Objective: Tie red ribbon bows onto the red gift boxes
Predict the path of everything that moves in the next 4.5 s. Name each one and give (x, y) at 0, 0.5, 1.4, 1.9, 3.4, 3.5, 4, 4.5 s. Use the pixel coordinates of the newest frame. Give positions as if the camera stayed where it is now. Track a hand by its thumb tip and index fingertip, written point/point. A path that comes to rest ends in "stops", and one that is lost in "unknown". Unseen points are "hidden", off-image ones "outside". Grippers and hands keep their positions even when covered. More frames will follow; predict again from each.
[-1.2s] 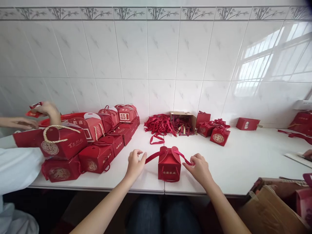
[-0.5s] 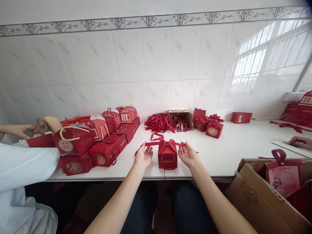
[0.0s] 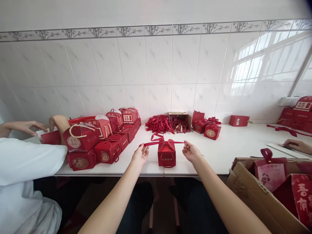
red satin ribbon: (166, 143) (170, 141) (170, 135) (170, 136) (166, 145) stops
left hand: (141, 142)/(143, 142) (143, 129)/(143, 130) (159, 112)/(158, 111) (163, 111)/(161, 112) (136, 144)/(140, 141) (141, 145)/(143, 142) (162, 145)/(160, 143) (162, 145)/(159, 146)
right hand: (187, 140)/(184, 140) (187, 133)/(188, 134) (174, 110)/(173, 112) (171, 113)/(172, 114) unknown

